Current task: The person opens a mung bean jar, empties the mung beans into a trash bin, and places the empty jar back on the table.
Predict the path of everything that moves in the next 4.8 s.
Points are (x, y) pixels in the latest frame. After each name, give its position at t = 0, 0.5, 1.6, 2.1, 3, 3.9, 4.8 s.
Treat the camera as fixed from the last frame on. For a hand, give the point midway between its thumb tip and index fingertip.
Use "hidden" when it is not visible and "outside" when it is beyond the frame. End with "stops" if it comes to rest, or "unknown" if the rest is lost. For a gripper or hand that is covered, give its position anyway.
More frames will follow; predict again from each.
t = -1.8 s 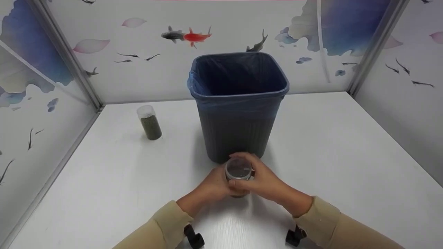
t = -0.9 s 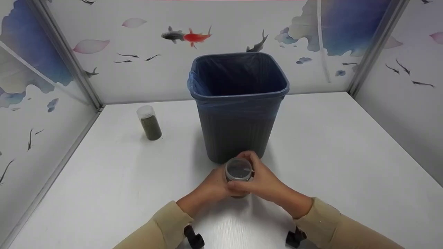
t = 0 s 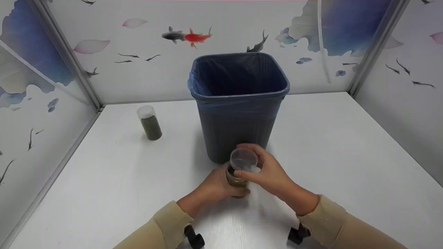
clear round jar lid: (244, 159) (254, 155) (298, 142) (315, 139) (326, 143) (330, 144) (330, 144)
right hand: (240, 159) (248, 154) (295, 145) (314, 139) (327, 142) (332, 117) (292, 87)

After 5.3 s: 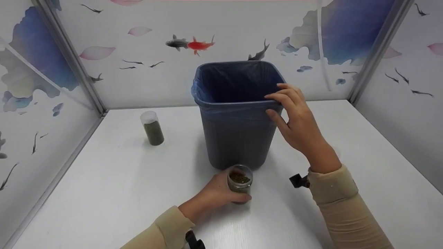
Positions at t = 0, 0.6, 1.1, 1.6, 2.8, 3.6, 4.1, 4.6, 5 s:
clear wide-mouth plastic jar: (239, 184) (235, 173) (216, 153) (182, 108) (198, 60) (200, 64) stops
left hand: (250, 183) (247, 171) (229, 152) (195, 105) (207, 65) stops

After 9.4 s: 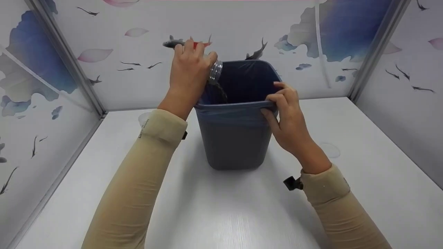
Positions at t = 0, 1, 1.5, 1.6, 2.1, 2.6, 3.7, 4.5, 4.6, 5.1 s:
clear wide-mouth plastic jar: (205, 66) (205, 67) (206, 67) (206, 67) (207, 68) (207, 68) (209, 70) (212, 72) (213, 72) (211, 76)
left hand: (207, 61) (208, 62) (208, 63) (209, 64) (210, 64) (211, 63) (211, 64) (218, 67) (218, 67) (219, 71)

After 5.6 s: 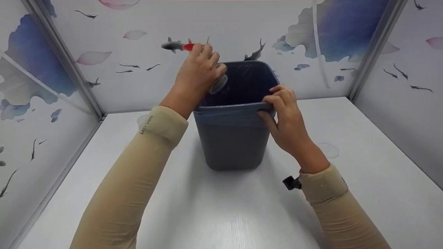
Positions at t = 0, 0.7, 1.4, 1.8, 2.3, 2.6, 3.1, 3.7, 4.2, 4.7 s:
clear wide-mouth plastic jar: (210, 75) (205, 69) (178, 62) (158, 86) (170, 130) (185, 150) (222, 176) (250, 180) (270, 173) (294, 165)
left hand: (218, 66) (209, 66) (190, 64) (172, 83) (182, 125) (198, 147) (233, 174) (259, 178) (277, 171) (296, 159)

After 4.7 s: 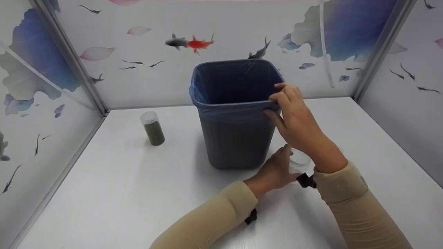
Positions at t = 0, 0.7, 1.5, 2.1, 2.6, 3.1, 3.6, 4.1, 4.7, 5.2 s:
clear wide-mouth plastic jar: (298, 165) (297, 155) stops
left hand: (300, 159) (305, 145) (305, 148) (291, 147) (263, 174) (195, 152) (148, 124) (158, 119) (159, 124) (161, 125)

